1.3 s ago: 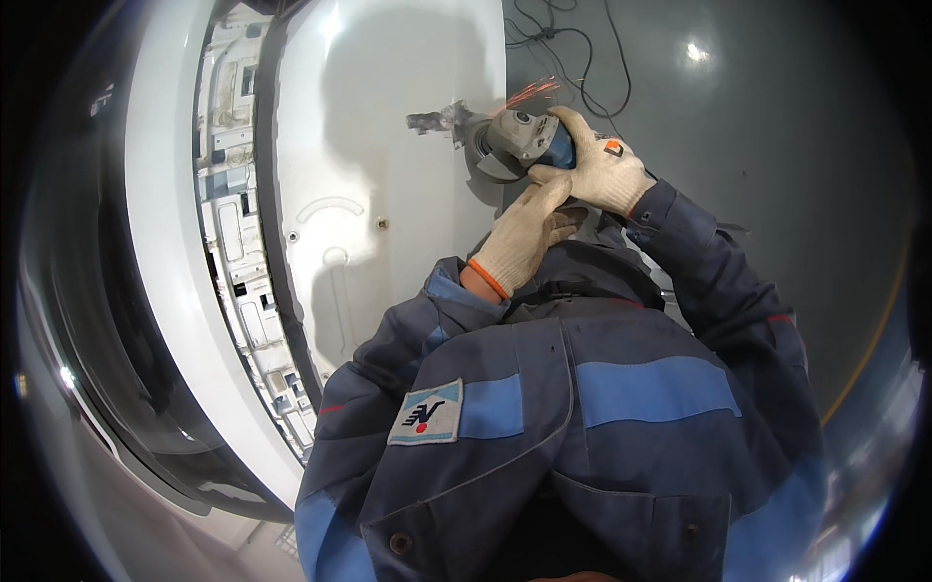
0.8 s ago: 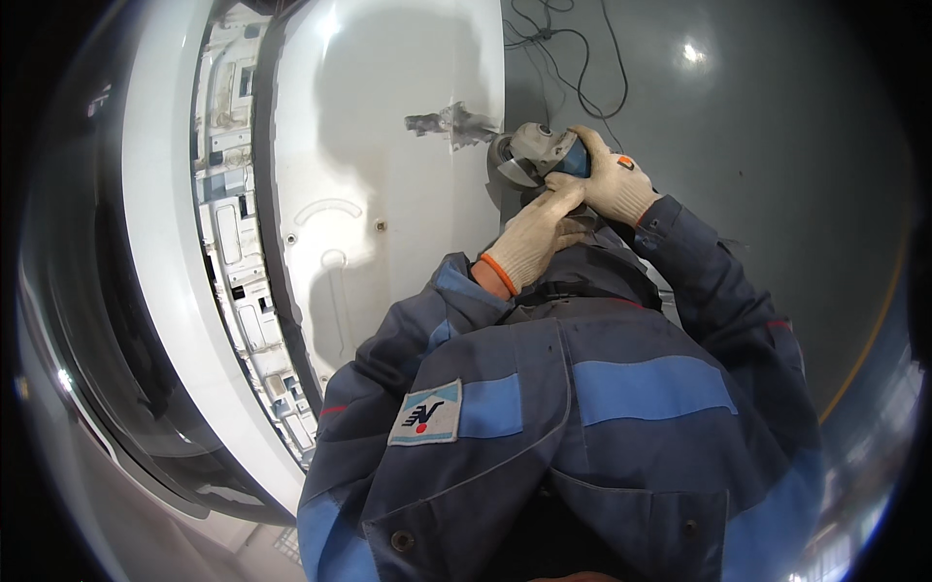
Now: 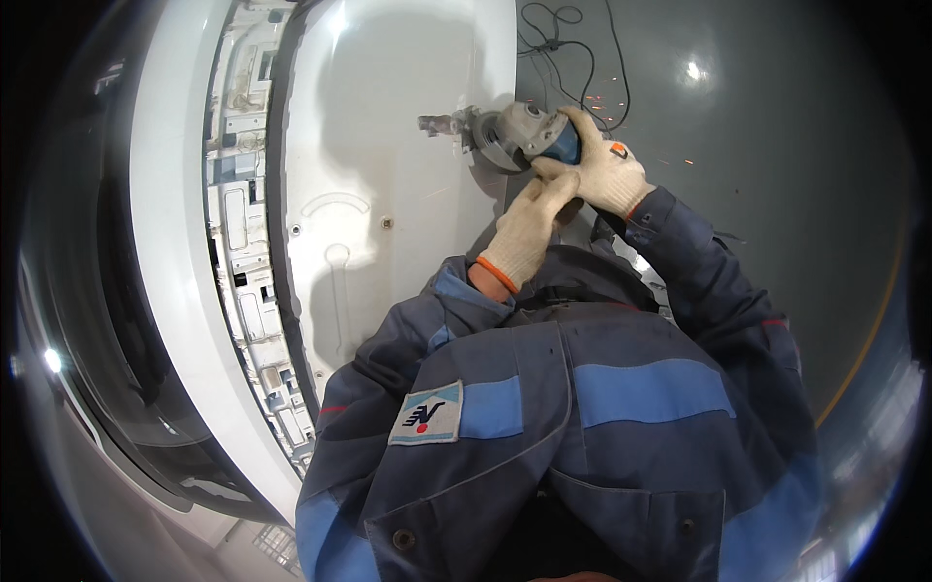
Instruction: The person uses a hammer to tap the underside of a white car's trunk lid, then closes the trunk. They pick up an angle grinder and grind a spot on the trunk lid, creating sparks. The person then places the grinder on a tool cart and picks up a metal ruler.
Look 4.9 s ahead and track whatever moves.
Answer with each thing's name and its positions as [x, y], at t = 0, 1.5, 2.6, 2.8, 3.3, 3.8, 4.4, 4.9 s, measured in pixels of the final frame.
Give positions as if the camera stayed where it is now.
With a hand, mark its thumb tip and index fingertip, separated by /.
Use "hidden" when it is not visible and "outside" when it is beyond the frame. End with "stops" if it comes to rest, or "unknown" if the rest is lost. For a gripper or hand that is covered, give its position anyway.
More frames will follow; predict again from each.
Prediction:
blue and grey angle grinder: [548, 138] [605, 171] [569, 146] [568, 140] [571, 141] [561, 135] [547, 123] [539, 126]
left hand: [562, 178]/[570, 177] [515, 179]/[489, 108] [588, 176]/[591, 171] [590, 170]/[595, 166] [592, 165]/[601, 163] [575, 160]/[587, 156] [571, 161]/[576, 161] [556, 163]/[583, 158]
right hand: [538, 166]/[564, 110] [592, 189]/[623, 159] [561, 159]/[580, 134] [562, 149]/[578, 128] [564, 146]/[577, 125] [552, 147]/[572, 116] [535, 141]/[551, 106] [519, 142]/[545, 110]

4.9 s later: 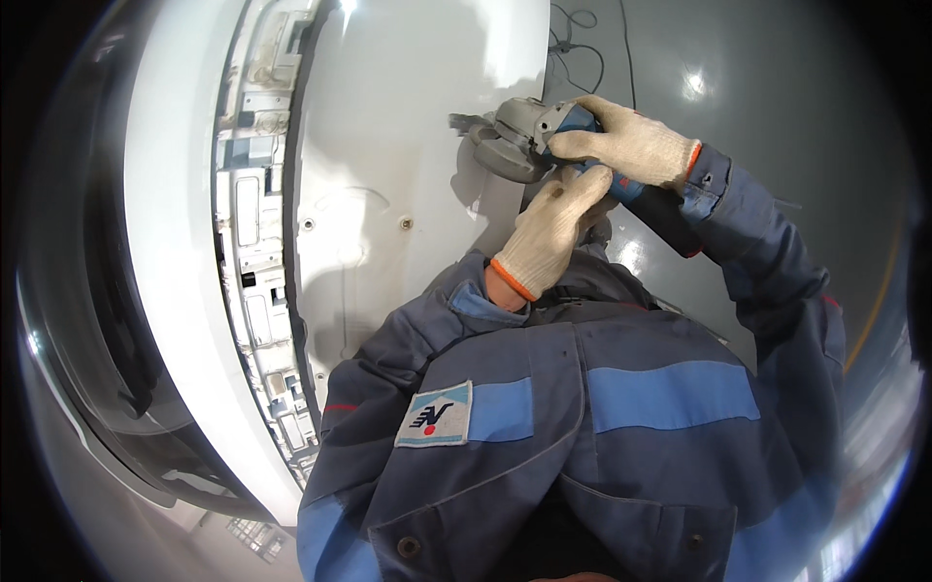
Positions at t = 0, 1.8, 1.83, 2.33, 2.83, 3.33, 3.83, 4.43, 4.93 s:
blue and grey angle grinder: [571, 134] [554, 135] [552, 133] [562, 132] [562, 156] [561, 155] [565, 155] [576, 165] [572, 158]
left hand: [589, 175]/[610, 171] [585, 165]/[606, 167] [585, 165]/[607, 166] [591, 164]/[600, 167] [589, 200]/[608, 194] [590, 199]/[605, 193] [598, 208]/[611, 198] [604, 231]/[615, 203] [594, 244]/[607, 210]
right hand: [554, 149]/[573, 116] [552, 177]/[568, 95] [552, 175]/[569, 94] [559, 179]/[576, 99] [555, 200]/[568, 114] [552, 202]/[560, 113] [559, 202]/[572, 117] [564, 202]/[581, 126] [560, 203]/[578, 134]

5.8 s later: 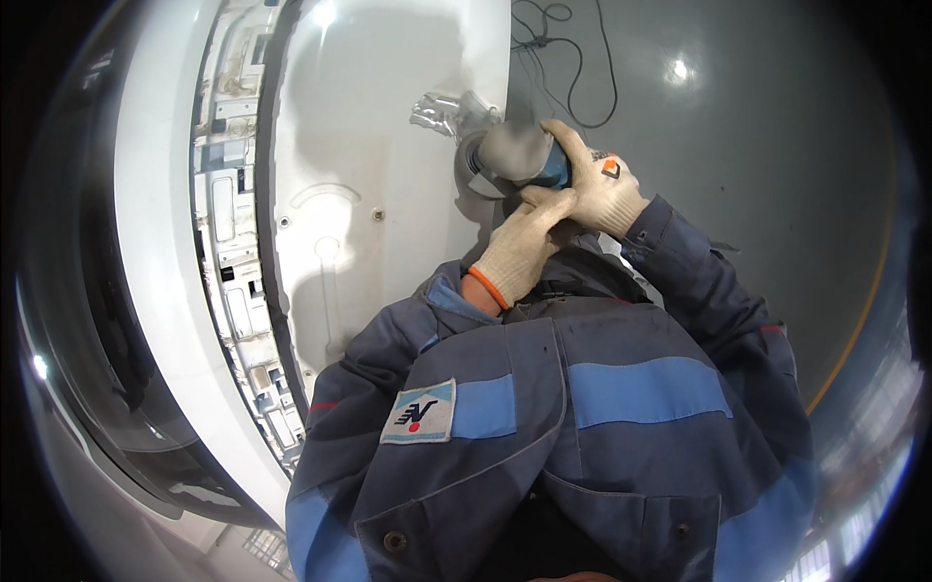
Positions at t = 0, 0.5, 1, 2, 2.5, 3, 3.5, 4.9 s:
blue and grey angle grinder: [539, 159] [542, 157] [544, 157] [640, 191] [642, 191] [631, 178] [577, 141] [555, 127]
left hand: [573, 236]/[573, 193] [559, 241]/[570, 201] [560, 237]/[567, 196] [498, 127]/[497, 67] [486, 178]/[496, 124] [487, 165]/[498, 109] [517, 221]/[522, 186] [488, 218]/[481, 161]
right hand: [527, 192]/[544, 128] [529, 188]/[547, 128] [530, 186]/[552, 128] [627, 197]/[652, 178] [627, 199]/[652, 174] [614, 185]/[644, 165] [566, 161]/[589, 124] [547, 152]/[568, 103]

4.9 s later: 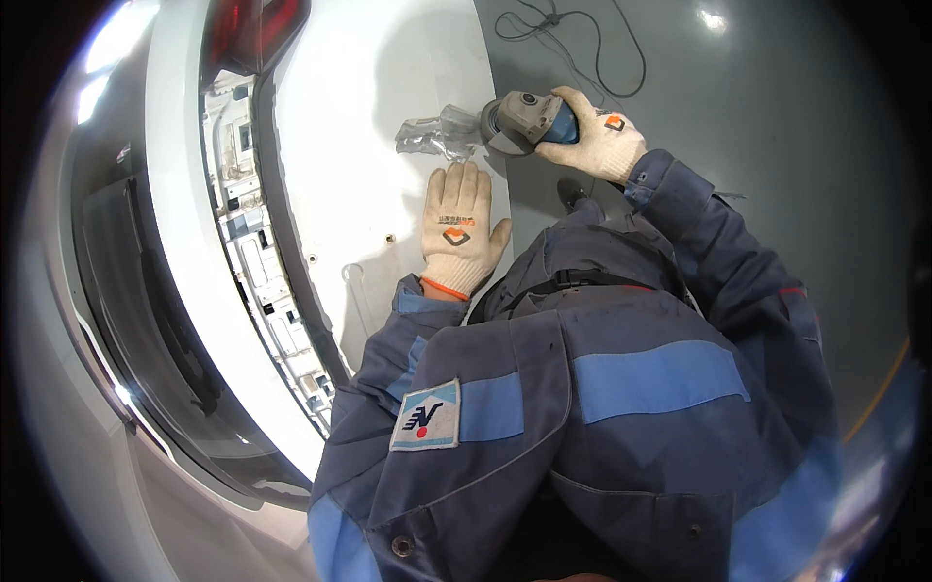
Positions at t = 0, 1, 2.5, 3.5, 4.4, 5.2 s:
blue and grey angle grinder: [550, 122] [518, 129] [524, 119] [508, 126] [510, 127] [498, 126]
left hand: [504, 224]/[484, 173] [499, 236]/[486, 197] [499, 236]/[486, 200] [502, 242]/[491, 209] [506, 244]/[491, 213] [507, 249]/[493, 218]
right hand: [545, 150]/[561, 93] [510, 160]/[524, 97] [513, 151]/[533, 91] [509, 163]/[515, 90] [510, 160]/[506, 86] [504, 162]/[493, 86]

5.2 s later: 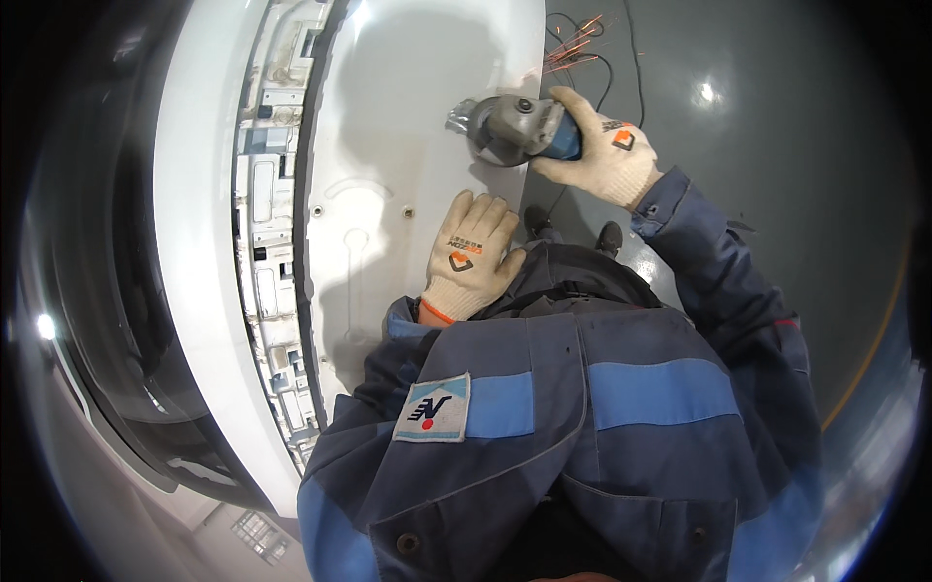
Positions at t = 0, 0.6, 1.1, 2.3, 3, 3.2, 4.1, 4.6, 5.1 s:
blue and grey angle grinder: [548, 132] [547, 118] [715, 193] [676, 44] [662, 44] [659, 44] [623, 20] [627, 12] [603, 5]
white car trunk lid: [405, 160] [405, 160] [405, 160] [482, 142] [510, 47] [500, 49] outside [210, 391] [210, 391]
left hand: [514, 253]/[512, 218] [512, 250]/[513, 215] [516, 238]/[516, 198] [594, 132]/[581, 111] [580, 136]/[574, 111] [576, 141]/[565, 124] [685, 225]/[673, 249] [594, 96]/[566, 92] [624, 38]/[604, 36]
right hand: [544, 167]/[555, 94] [547, 155]/[564, 89] [708, 182]/[716, 175] [671, 24]/[661, 33] [652, 32]/[648, 41] [651, 35]/[646, 45] [617, 9]/[607, 13] outside/[603, 0] [630, 6]/[613, 1]

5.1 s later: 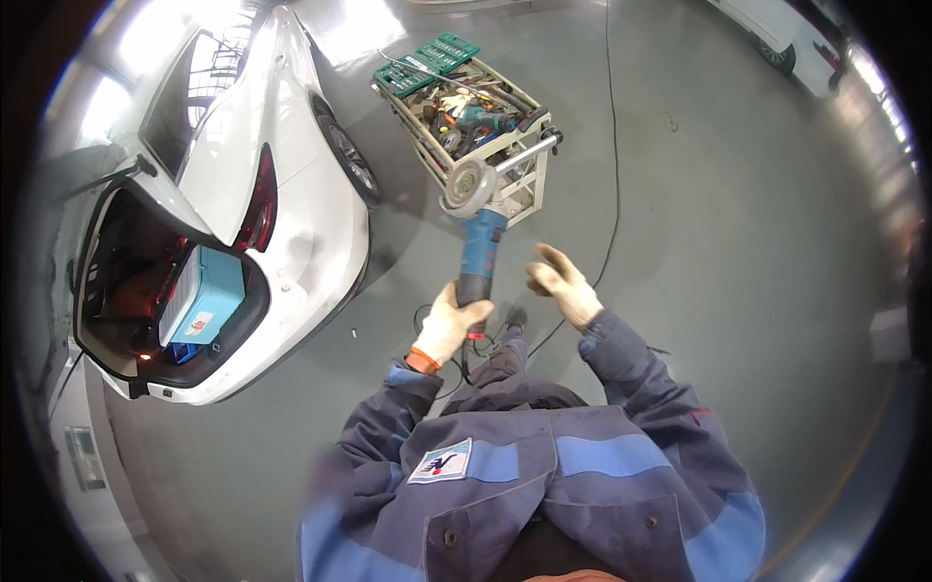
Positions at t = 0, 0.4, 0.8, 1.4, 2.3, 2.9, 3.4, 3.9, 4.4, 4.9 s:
blue and grey angle grinder: [479, 244] [456, 155] [449, 131] [464, 122] [464, 122] [464, 122] hidden hidden hidden hidden
long metal bar with black T-head: [434, 74] [434, 74] [434, 74] [440, 74] outside outside outside outside outside outside
left hand: [486, 304]/[474, 289] [471, 191]/[457, 197] [466, 162]/[438, 165] [483, 127]/[478, 135] [485, 48]/[480, 52] outside/[479, 2] outside [380, 49]/[379, 54] [352, 39]/[348, 45] outside
right hand: [541, 265]/[542, 251] [652, 281]/[654, 290] [688, 294]/[687, 305] [699, 143]/[701, 149] [587, 71]/[590, 76] outside outside outside outside outside

